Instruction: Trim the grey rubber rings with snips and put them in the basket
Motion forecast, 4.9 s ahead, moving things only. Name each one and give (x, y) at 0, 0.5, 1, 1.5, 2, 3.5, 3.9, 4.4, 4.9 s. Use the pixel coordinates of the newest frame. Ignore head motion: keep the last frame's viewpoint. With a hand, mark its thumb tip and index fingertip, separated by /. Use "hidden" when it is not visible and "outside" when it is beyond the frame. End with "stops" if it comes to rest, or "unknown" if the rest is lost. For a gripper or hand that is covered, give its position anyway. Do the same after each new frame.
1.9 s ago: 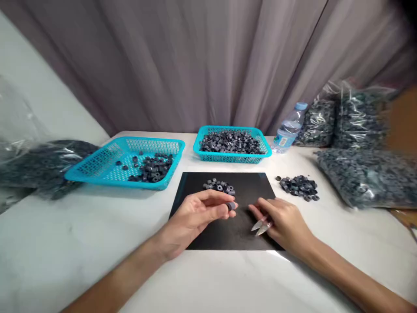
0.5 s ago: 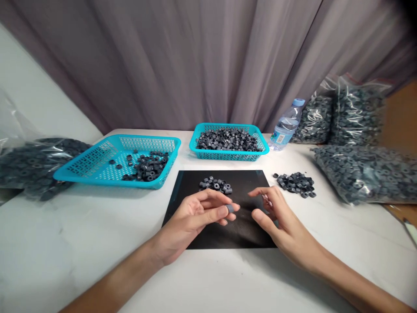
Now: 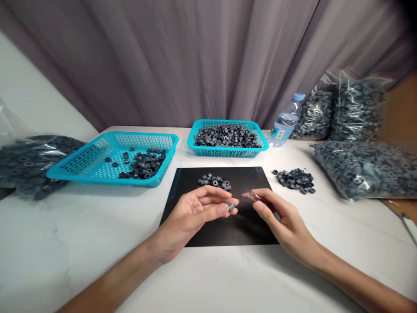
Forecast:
small metal thread snips: (256, 198) (256, 208) (252, 211) (252, 213) (253, 215) (255, 213) (254, 213) (254, 214) (257, 211)
grey rubber ring: (230, 207) (231, 209) (233, 213) (235, 217) stops
left hand: (233, 207)/(232, 198) (233, 211)/(233, 204) (237, 220)/(236, 209) (238, 222)/(239, 210) (239, 224)/(240, 212) (238, 221)/(238, 210) (239, 220)/(240, 209) (240, 221)/(240, 211) (239, 222)/(240, 212)
right hand: (255, 204)/(246, 201) (259, 215)/(244, 197) (258, 219)/(243, 201) (257, 219)/(243, 201) (259, 221)/(244, 203) (260, 217)/(245, 201) stops

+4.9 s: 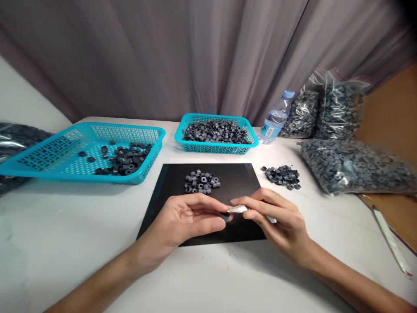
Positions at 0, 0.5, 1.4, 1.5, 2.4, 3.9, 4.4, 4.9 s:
left hand: (226, 222)/(227, 211) (227, 225)/(228, 212) (227, 223)/(230, 212) (227, 223)/(228, 212) (226, 221)/(227, 209) (228, 222)/(223, 212) (228, 223)/(220, 215) (227, 223)/(221, 216)

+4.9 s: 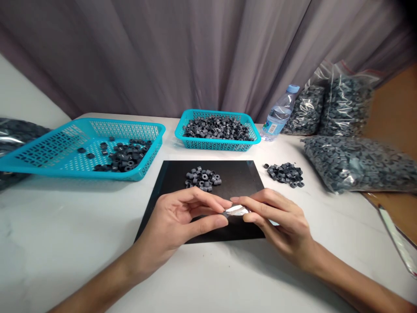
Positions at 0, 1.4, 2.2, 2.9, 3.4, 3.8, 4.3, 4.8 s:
small metal thread snips: (244, 210) (245, 212) (244, 213) (244, 212) (245, 211) (244, 211) (250, 206) (251, 192)
right hand: (249, 216)/(234, 203) (249, 216)/(236, 202) (248, 217)/(234, 204) (251, 217)/(235, 206) (251, 216)/(235, 201) (249, 218)/(235, 204) (254, 210)/(242, 201) (254, 197)/(242, 187)

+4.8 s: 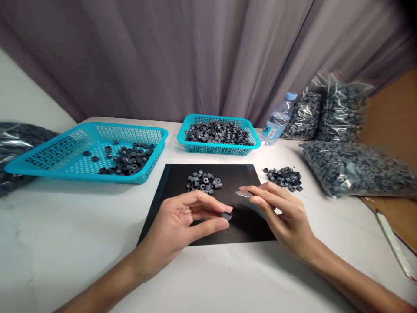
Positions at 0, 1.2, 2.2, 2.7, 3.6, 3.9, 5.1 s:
small metal thread snips: (251, 196) (237, 199) (237, 202) (236, 202) (242, 192) stops
grey rubber ring: (226, 217) (203, 211) (216, 213) (214, 207) (213, 205) (214, 204) (208, 195)
left hand: (229, 224)/(224, 213) (207, 216)/(214, 212) (216, 209)/(221, 211) (212, 200)/(218, 205) (211, 198)/(226, 206) (212, 197)/(224, 204) (206, 189)/(206, 197)
right hand: (255, 200)/(243, 191) (240, 202)/(234, 195) (243, 204)/(235, 200) (243, 204)/(236, 201) (247, 194)/(240, 194) stops

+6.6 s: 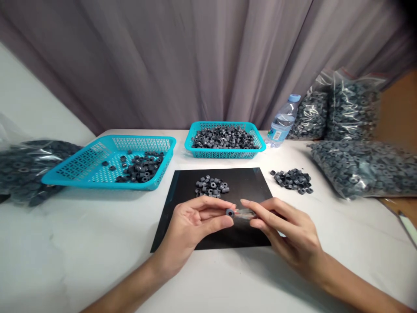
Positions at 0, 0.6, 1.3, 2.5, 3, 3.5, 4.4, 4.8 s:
small metal thread snips: (251, 214) (249, 214) (250, 216) (256, 222) (256, 222) (258, 223) (255, 197) (251, 191)
grey rubber ring: (230, 213) (232, 216) (233, 217) (238, 223) (239, 225) (240, 226) hidden hidden
left hand: (235, 220)/(231, 208) (237, 222)/(233, 212) (237, 223)/(235, 213) (235, 218)/(240, 222) (235, 219)/(243, 220) (236, 219)/(244, 220) (153, 162)/(150, 151) (166, 169)/(169, 167)
right hand: (258, 220)/(242, 202) (256, 220)/(243, 203) (256, 218)/(247, 204) (262, 221)/(252, 213) (262, 221)/(252, 215) (264, 224)/(253, 214) (259, 202)/(251, 186) (255, 196)/(247, 190)

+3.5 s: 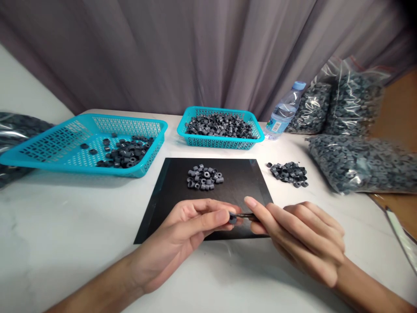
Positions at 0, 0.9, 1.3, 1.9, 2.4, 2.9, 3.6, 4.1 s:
small metal thread snips: (251, 217) (250, 189) (245, 182) (241, 187) stops
grey rubber ring: hidden hidden hidden (186, 185) (187, 188) (185, 195) (189, 190) (213, 205)
left hand: (229, 211)/(237, 212) (133, 144)/(130, 131) (150, 153)/(154, 152) (181, 187)/(180, 187) (186, 190)/(185, 188) (183, 196)/(181, 197) (188, 193)/(189, 194) (212, 210)/(219, 207)
right hand: (258, 217)/(248, 206) (253, 194)/(246, 176) (249, 188)/(241, 181) (241, 192)/(240, 192) stops

